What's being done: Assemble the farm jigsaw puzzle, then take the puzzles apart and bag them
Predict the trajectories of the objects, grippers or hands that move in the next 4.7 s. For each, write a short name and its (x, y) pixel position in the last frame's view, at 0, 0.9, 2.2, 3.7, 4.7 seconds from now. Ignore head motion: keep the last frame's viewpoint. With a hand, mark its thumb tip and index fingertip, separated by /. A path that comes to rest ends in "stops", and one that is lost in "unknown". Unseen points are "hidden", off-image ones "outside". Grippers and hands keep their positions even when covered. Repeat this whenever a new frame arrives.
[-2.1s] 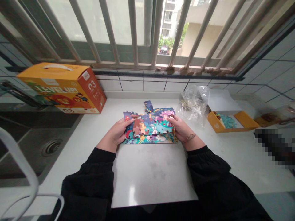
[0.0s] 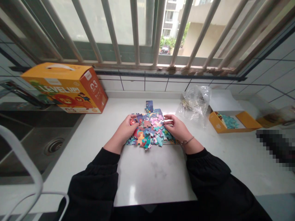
left hand: (141, 124)/(138, 118) (150, 141)/(150, 126) (152, 138)/(151, 126) (152, 126)/(151, 122) (150, 133)/(154, 129)
right hand: (163, 126)/(164, 118) (157, 130)/(160, 121) (166, 119)/(167, 116) (155, 127)/(158, 122) (156, 139)/(154, 131)

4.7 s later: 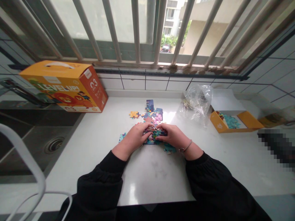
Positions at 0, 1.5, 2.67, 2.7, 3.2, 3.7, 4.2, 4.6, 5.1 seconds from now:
left hand: (151, 133)/(154, 128) (150, 135)/(152, 125) (149, 129)/(153, 125) (149, 129)/(154, 125) (153, 138)/(152, 129) (150, 133)/(152, 122) (146, 136)/(144, 130) (150, 134)/(153, 126) (144, 144)/(143, 136)
right hand: (156, 138)/(155, 131) (154, 134)/(156, 131) (153, 132)/(155, 128) (153, 132)/(155, 128) (158, 133)/(157, 125) (156, 135)/(156, 129) (154, 135)/(156, 130) (151, 138)/(156, 128) (153, 137)/(155, 130)

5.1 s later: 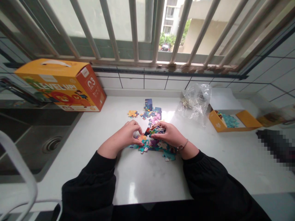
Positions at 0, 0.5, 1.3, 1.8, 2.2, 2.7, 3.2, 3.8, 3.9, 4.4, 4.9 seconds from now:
bunch of colourful jigsaw pieces: (155, 130) (155, 129) (156, 129) (155, 131) (155, 129) (155, 132) (152, 130) (155, 129) (155, 129) (166, 119) (167, 119)
left hand: (142, 143)/(141, 136) (143, 135)/(149, 125) (149, 137)/(152, 127) (136, 119)/(134, 111) (137, 117)/(136, 115) (139, 122)/(136, 116) (147, 130)/(149, 128) (151, 111)/(151, 110) (150, 109)/(151, 109) (153, 127)/(151, 116) (156, 131)/(157, 121)
right hand: (151, 136)/(153, 129) (150, 136)/(153, 128) (151, 134)/(153, 127) (151, 138)/(152, 128) (150, 137)/(153, 126) (150, 139)/(153, 131) (150, 140)/(150, 125) (150, 136)/(156, 130) (151, 136)/(157, 130) (161, 119)/(167, 120) (166, 115)/(169, 115)

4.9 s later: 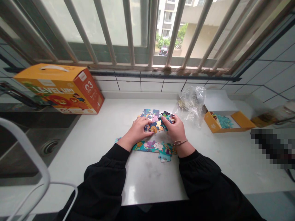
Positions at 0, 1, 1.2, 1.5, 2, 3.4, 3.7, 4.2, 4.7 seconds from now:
bunch of colourful jigsaw pieces: (164, 120) (160, 124) (158, 125) (155, 126) (155, 130) (150, 131) (141, 124) (143, 126) (143, 127)
left hand: (153, 133)/(154, 123) (154, 129)/(155, 125) (148, 121)/(149, 119) (158, 131)/(155, 122) (161, 138)/(159, 122) (155, 136)/(157, 126) (146, 128)/(145, 118) (146, 133)/(145, 119) (146, 134)/(146, 118)
right hand: (162, 117)/(165, 117) (160, 119)/(160, 117) (159, 120)/(159, 118) (152, 130)/(156, 126) (153, 135)/(153, 129) (161, 129)/(162, 126) (159, 128)/(162, 123) (155, 128)/(156, 126) (155, 128)/(151, 128)

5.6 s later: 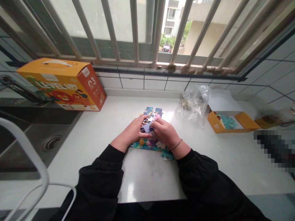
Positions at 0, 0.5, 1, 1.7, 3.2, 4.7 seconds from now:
bunch of colourful jigsaw pieces: (146, 126) (145, 125) (146, 126) (149, 126) hidden (174, 142)
clear plastic bag: (195, 99) (195, 99) (195, 99) (195, 99) hidden (156, 110)
left hand: (151, 136)/(150, 117) (149, 131)/(150, 118) (149, 132)/(152, 119) (150, 138)/(151, 118) (151, 120)/(153, 119) (152, 121)/(148, 115)
right hand: (154, 127)/(151, 130) (157, 123)/(159, 120) (146, 131)/(144, 132) (149, 131)/(152, 129) unknown

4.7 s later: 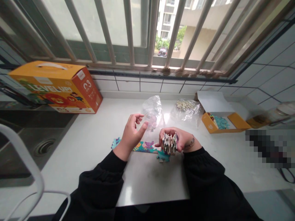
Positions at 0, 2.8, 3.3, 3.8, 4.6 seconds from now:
bunch of colourful jigsaw pieces: (169, 143) hidden (153, 125) (146, 127) (115, 115)
clear plastic bag: (152, 112) (154, 128) (161, 129) (158, 130) (122, 114)
left hand: (148, 123)/(144, 117) (146, 125)/(144, 130) (155, 131)/(147, 122) unknown

